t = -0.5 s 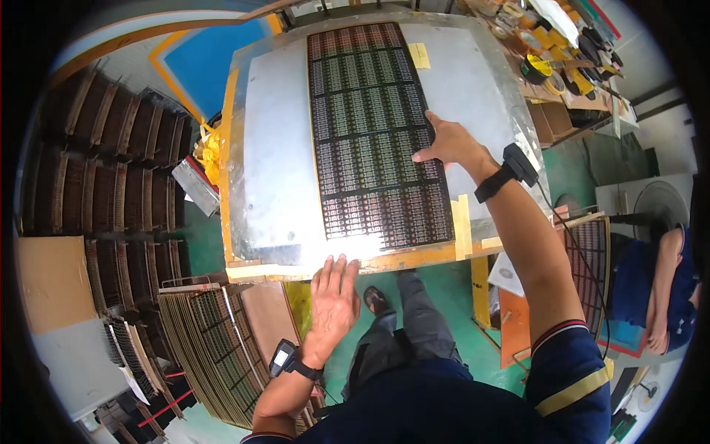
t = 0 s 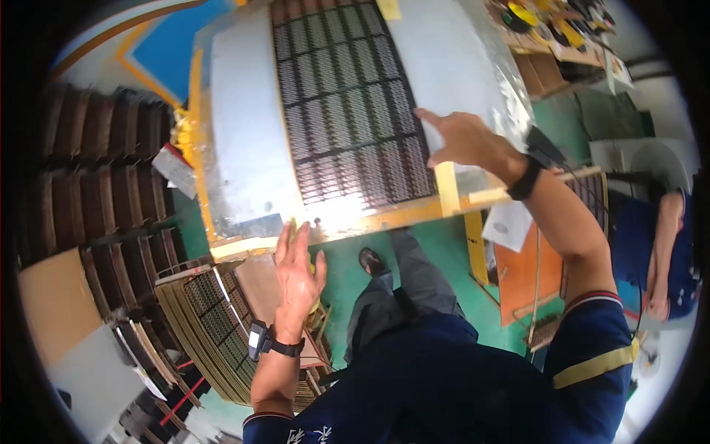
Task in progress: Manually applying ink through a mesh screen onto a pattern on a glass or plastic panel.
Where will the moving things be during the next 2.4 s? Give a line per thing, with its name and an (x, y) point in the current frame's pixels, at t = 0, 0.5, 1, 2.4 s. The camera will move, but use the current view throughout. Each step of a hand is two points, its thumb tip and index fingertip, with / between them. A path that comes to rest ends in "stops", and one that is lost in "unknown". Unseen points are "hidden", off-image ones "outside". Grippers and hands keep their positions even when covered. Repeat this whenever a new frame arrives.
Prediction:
metal-handled squeegee: hidden hidden (124, 41) outside
left hand: (319, 259)/(307, 230) (322, 288)/(297, 267) (304, 329)/(280, 294) (309, 322)/(296, 308)

